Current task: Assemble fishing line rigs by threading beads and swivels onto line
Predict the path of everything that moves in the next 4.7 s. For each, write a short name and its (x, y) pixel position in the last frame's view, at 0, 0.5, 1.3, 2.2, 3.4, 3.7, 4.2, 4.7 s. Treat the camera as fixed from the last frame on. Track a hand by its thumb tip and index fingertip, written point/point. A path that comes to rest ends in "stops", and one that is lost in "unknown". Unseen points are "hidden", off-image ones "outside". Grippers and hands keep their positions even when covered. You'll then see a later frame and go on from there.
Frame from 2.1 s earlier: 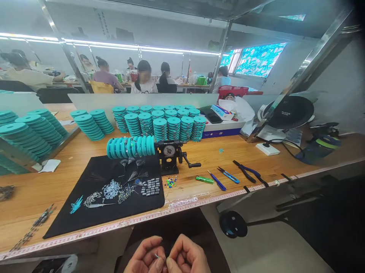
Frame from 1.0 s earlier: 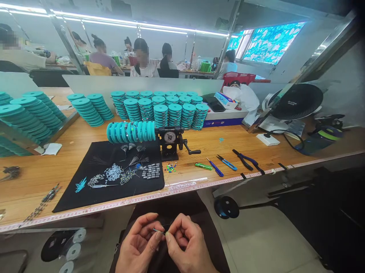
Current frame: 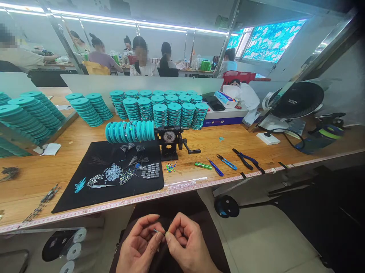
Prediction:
left hand: (164, 231)/(159, 218) (163, 231)/(158, 218) (162, 235)/(159, 238) (161, 225)/(158, 231) (159, 226)/(158, 224) (160, 227)/(158, 219) stops
right hand: (166, 237)/(172, 240) (165, 236)/(172, 239) (162, 230)/(163, 236) (166, 222)/(168, 231) (171, 236)/(171, 242) stops

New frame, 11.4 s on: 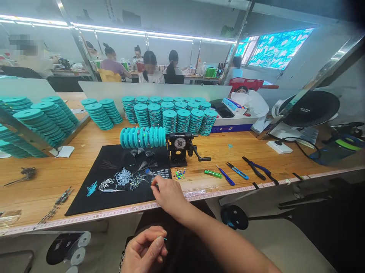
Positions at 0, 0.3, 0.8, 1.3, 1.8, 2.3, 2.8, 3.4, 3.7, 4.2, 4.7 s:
small teal rig pin on fishing line: (165, 239) (158, 237) (147, 234) (160, 235) (171, 239) (172, 243) (172, 241) (171, 239) (171, 238) stops
small gray metal sleeve: hidden hidden (164, 207) (173, 231) (175, 243) (174, 246) (174, 244) (174, 244) stops

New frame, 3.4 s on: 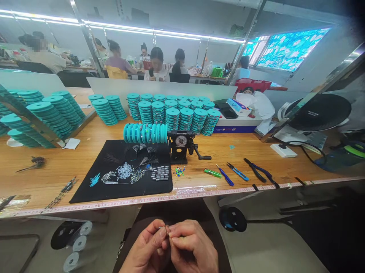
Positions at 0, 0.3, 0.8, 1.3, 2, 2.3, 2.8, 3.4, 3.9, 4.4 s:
small teal rig pin on fishing line: (167, 230) (167, 229) (166, 228) (167, 227) (164, 225) (165, 224) (160, 221) (159, 228) (159, 223) (165, 234)
small gray metal sleeve: (169, 234) (169, 234) (169, 233) (169, 232) (168, 230) (169, 229) (164, 226) hidden hidden hidden
left hand: (166, 230)/(164, 228) (165, 230)/(164, 230) (166, 230)/(165, 229) (166, 230)/(165, 229) (166, 228)/(163, 224) (168, 230)/(167, 223) (162, 220)/(157, 215) (160, 226)/(163, 226) (156, 219)/(157, 216) (163, 230)/(160, 227)
right hand: (173, 236)/(173, 246) (173, 235)/(173, 246) (175, 235)/(174, 247) (174, 234)/(173, 246) (176, 233)/(173, 244) (176, 232)/(174, 242) (171, 231)/(169, 232) (166, 201)/(159, 201) (170, 224)/(171, 233) (175, 240)/(176, 247)

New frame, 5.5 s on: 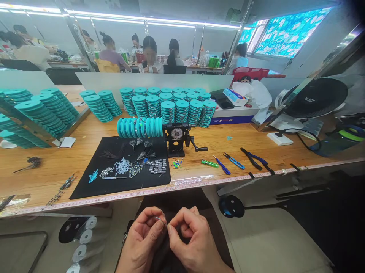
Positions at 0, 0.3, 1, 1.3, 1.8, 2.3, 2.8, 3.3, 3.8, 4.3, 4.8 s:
small teal rig pin on fishing line: (160, 220) (164, 221) (164, 217) (164, 214) (165, 216) (164, 215) (165, 215) (165, 214) (161, 212) hidden hidden
left hand: (164, 222)/(161, 214) (165, 222)/(163, 224) (164, 219)/(166, 221) (160, 214)/(161, 217) (163, 216)/(163, 221) (160, 213)/(161, 218) (161, 216)/(163, 221) (162, 215)/(164, 217) (158, 209)/(160, 213) (159, 215)/(161, 211) (167, 222)/(166, 226)
right hand: (172, 229)/(172, 236) (168, 225)/(170, 232) (165, 216)/(172, 226) (167, 213)/(169, 221) (167, 214)/(171, 224) (167, 212)/(170, 219) (167, 213)/(170, 223) (166, 212)/(168, 221) (162, 212)/(163, 221) (161, 173)/(162, 174) (168, 206)/(169, 205)

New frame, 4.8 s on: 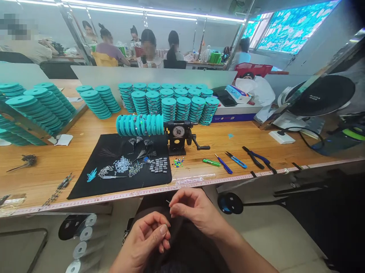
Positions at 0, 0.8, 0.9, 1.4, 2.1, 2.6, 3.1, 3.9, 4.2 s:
left hand: (170, 225)/(168, 229) (176, 231)/(173, 238) (175, 230)/(172, 238) (177, 229)/(172, 236) (177, 226)/(173, 237) (174, 222)/(172, 232) (161, 219)/(161, 222) (155, 206)/(155, 205) (159, 213)/(159, 215)
right hand: (171, 209)/(172, 208) (174, 219)/(176, 219) (173, 220)/(176, 220) (174, 217)/(178, 219) (173, 215)/(176, 220) (170, 215)/(173, 219) (156, 176)/(156, 176) (164, 211)/(168, 220) (166, 216)/(171, 222)

